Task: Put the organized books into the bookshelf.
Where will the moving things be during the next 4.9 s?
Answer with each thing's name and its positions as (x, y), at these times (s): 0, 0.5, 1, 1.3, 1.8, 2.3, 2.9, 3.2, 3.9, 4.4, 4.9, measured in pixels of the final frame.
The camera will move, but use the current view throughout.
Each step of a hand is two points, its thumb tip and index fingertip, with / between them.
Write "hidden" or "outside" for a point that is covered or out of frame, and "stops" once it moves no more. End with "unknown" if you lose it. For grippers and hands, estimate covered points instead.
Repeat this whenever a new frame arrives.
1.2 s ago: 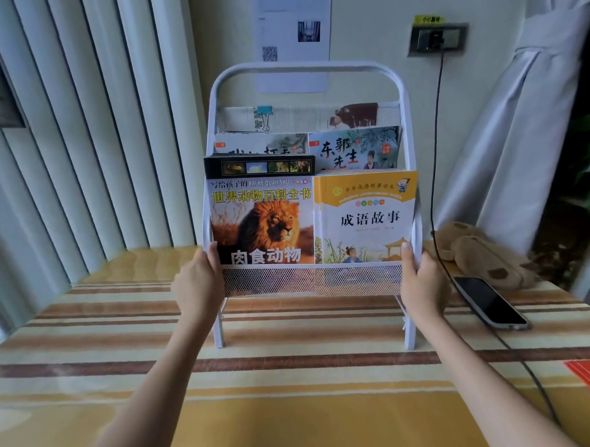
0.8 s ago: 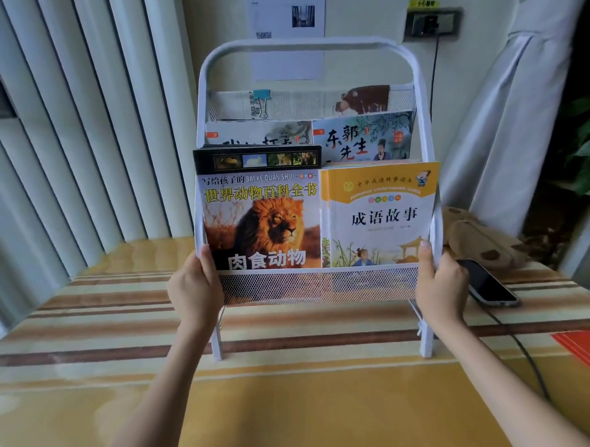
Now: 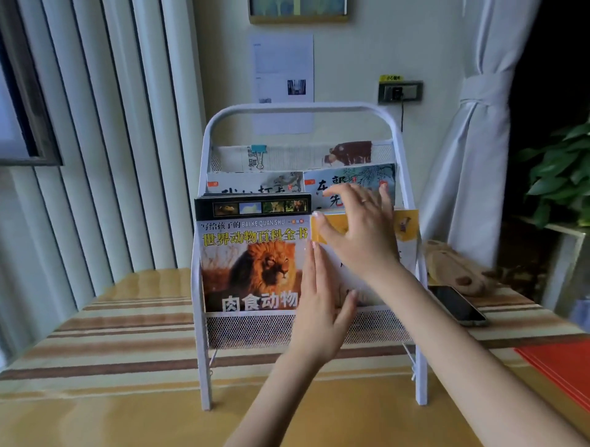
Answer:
gray Wu Song picture books: (254, 185) (254, 185) (254, 185) (254, 185) (254, 185) (266, 185) (263, 184) stops
left hand: (354, 286)/(317, 242) (346, 290)/(316, 242) (232, 216)/(211, 189) (233, 195)/(224, 201) (233, 199)/(221, 203) (292, 175)/(290, 163) (294, 188)/(305, 166) (318, 192)/(326, 165) (296, 185)/(299, 169) (300, 183)/(274, 166) (300, 173)/(289, 163)
right hand: (319, 211)/(327, 197) (317, 215)/(323, 214) (302, 184)/(318, 214) (316, 168)/(323, 185) (308, 172)/(310, 167) (328, 192)/(331, 169) (322, 193)/(324, 164) (391, 130)/(410, 127) (304, 171)/(311, 154) (301, 162)/(322, 173) (350, 124)/(353, 129)

